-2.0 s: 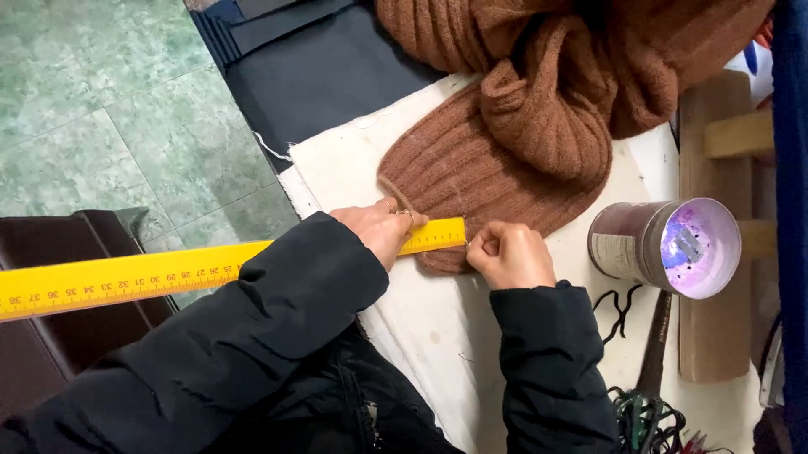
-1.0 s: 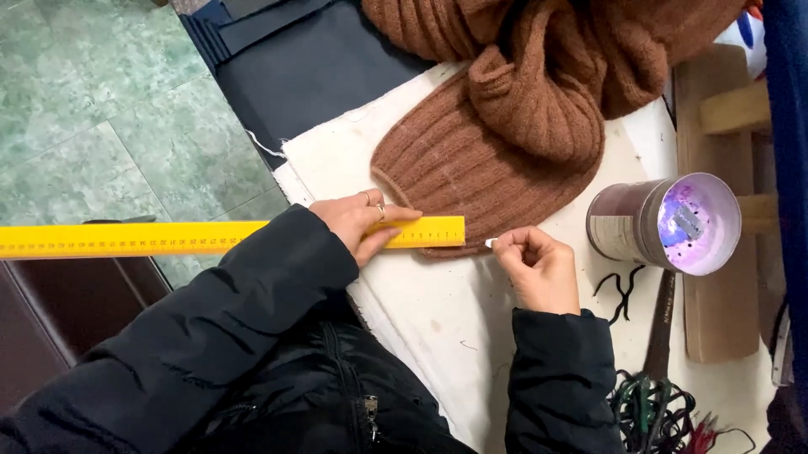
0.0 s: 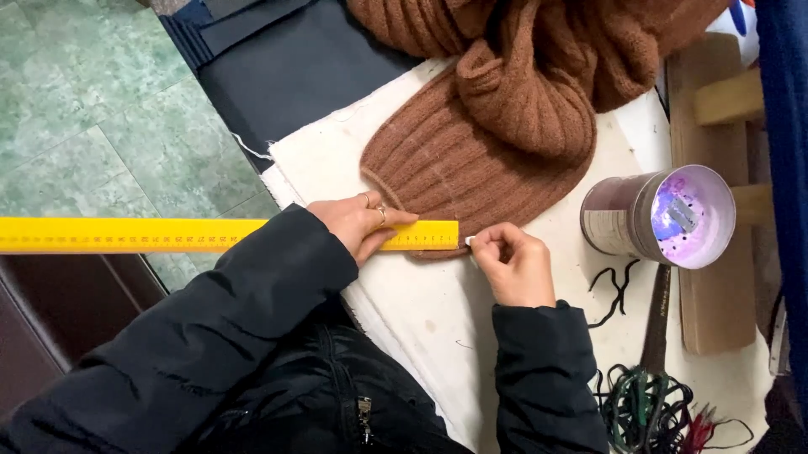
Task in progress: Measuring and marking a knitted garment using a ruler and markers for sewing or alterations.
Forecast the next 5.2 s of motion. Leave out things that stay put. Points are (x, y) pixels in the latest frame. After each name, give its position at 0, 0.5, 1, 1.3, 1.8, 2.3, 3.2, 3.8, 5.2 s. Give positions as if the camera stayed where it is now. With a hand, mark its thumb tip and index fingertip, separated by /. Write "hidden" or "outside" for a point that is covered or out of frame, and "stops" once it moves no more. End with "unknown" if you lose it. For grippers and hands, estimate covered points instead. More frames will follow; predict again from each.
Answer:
long yellow ruler: (183, 235) (186, 255) (186, 255) (186, 253) (186, 260) (189, 242) (191, 235) (186, 266) (183, 263)
small white tailor's chalk: (470, 241) (461, 240) (461, 236) (463, 242) (478, 246) (476, 247) (473, 246) (462, 241) (486, 239)
left hand: (391, 235)/(410, 219) (396, 240)/(413, 229) (398, 238)/(412, 231) (397, 236)/(413, 226) (388, 241)/(413, 217) (389, 231)/(416, 211) (393, 240)/(416, 226) (397, 250)/(416, 238) (376, 226)/(406, 201)
right hand: (481, 244)/(476, 245) (467, 237)/(470, 245) (468, 237)/(470, 246) (471, 240)/(473, 249) (490, 252)/(484, 250) (489, 250)/(482, 251) (485, 250)/(479, 251) (471, 245)/(472, 251) (497, 244)/(496, 247)

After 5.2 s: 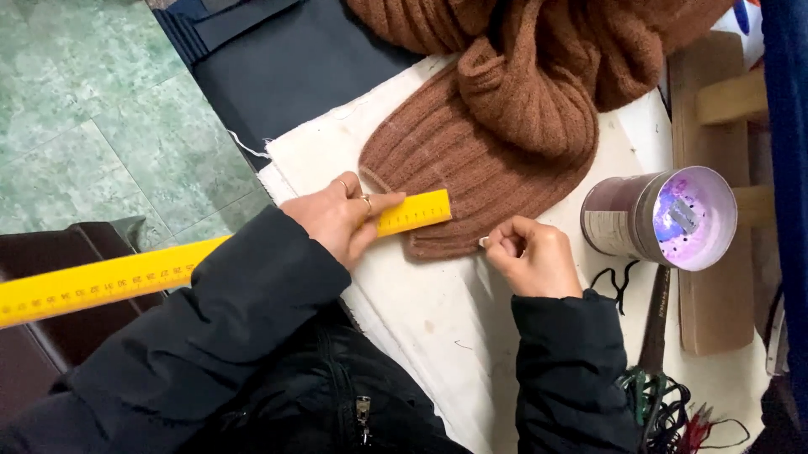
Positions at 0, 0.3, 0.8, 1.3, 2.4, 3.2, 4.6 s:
long yellow ruler: (177, 265) (187, 267) (233, 100) (449, 8) outside stops
small white tailor's chalk: (484, 241) (473, 238) (519, 228) (492, 257) (465, 208) (466, 237) (457, 245)
left hand: (373, 228)/(403, 203) (394, 244)/(418, 220) (474, 163)/(503, 154) (573, 190)/(589, 207) (436, 207)/(455, 209) (419, 207)/(447, 208) (418, 229)/(454, 228)
right hand: (495, 247)/(493, 250) (482, 242)/(480, 244) (523, 229)/(525, 228) (501, 254)/(501, 243) (474, 204)/(473, 203) (467, 228)/(469, 237) (463, 242)/(461, 249)

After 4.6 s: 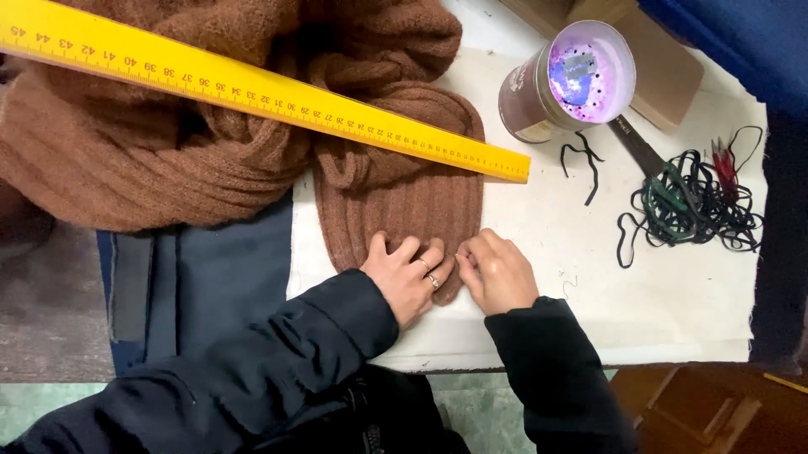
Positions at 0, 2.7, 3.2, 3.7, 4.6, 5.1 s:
long yellow ruler: (259, 92) (259, 92) (259, 92) (259, 92) outside outside
small white tailor's chalk: (458, 256) (524, 203) stops
left hand: (428, 288)/(448, 261) (428, 278)/(445, 260) (428, 278)/(446, 259) (430, 276)/(453, 261) outside outside
right hand: (461, 257)/(465, 261) (793, 197)/(755, 193) unknown

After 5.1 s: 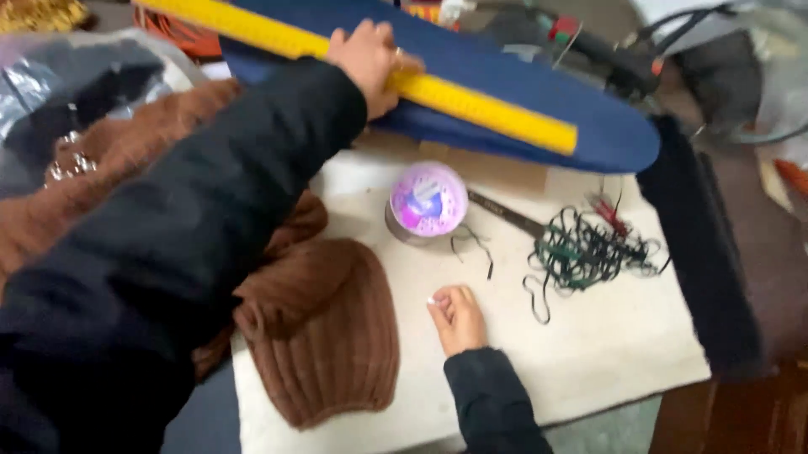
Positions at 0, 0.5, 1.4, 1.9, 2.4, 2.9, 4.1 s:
long yellow ruler: (360, 68) (478, 106) (478, 106) (478, 106) (478, 106) (478, 106) (113, 214)
small white tailor's chalk: (431, 300) (431, 300) (431, 300) (431, 300) (431, 300) (432, 302) (545, 335)
brown ribbed knit sweater: (215, 240) (215, 240) (215, 240) (187, 271) (176, 266) stops
left hand: (394, 86)/(421, 56) (361, 182)/(367, 163) (291, 423)/(286, 400) (307, 420)/(310, 410) (321, 387)/(320, 375) (299, 279)/(302, 273) (379, 210)/(369, 178)
right hand: (431, 304)/(435, 306) (448, 315)/(450, 309) (396, 363)/(404, 372) (383, 386)/(397, 397) (426, 369)/(433, 366) (434, 307)/(438, 300) (544, 332)/(552, 338)

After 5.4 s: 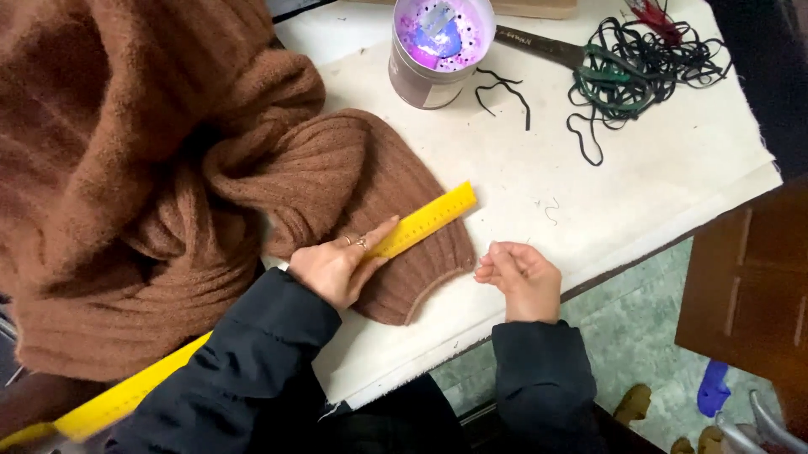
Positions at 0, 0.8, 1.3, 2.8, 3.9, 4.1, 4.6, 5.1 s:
long yellow ruler: (246, 319) (276, 305) (234, 223) (239, 337) outside outside outside outside
small white tailor's chalk: (481, 261) (507, 233) (462, 203) (441, 218) (333, 277) (317, 299) (310, 308) (312, 315)
left hand: (383, 262)/(395, 222) (380, 246)/(380, 201) (275, 204)/(235, 165) (293, 291)/(245, 298) (336, 403)/(313, 410) (387, 404)/(378, 403) (374, 408)/(336, 396) (367, 404)/(333, 390)
right hand: (494, 248)/(493, 251) (515, 235)/(515, 237) (469, 201)/(467, 202) (451, 210)/(449, 199) (341, 271)/(321, 266) (324, 294)/(308, 286) (314, 302)/(308, 294) (314, 309)/(309, 300)

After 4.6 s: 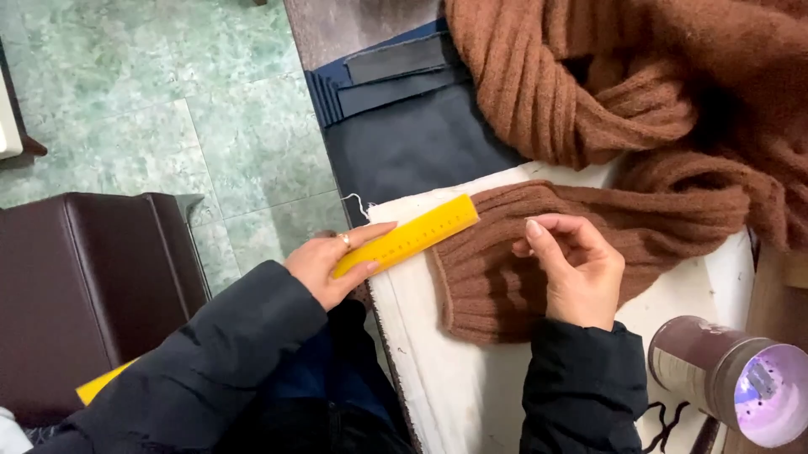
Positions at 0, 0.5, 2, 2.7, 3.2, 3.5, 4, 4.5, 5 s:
long yellow ruler: (284, 299) (277, 293) (251, 309) (252, 307) (248, 308) (249, 308) (250, 306) (258, 308) (260, 311)
small white tailor's chalk: (529, 222) (512, 220) (471, 207) (472, 205) (469, 204) (470, 204) (495, 216) (512, 229) (524, 239)
right hand: (527, 225)/(535, 219) (512, 221)/(518, 216) (474, 208)/(482, 215) (479, 207)/(484, 210) (476, 209)/(479, 214) (476, 210)/(480, 216) (501, 216)/(505, 216) (519, 234)/(519, 235) (527, 242)/(522, 246)

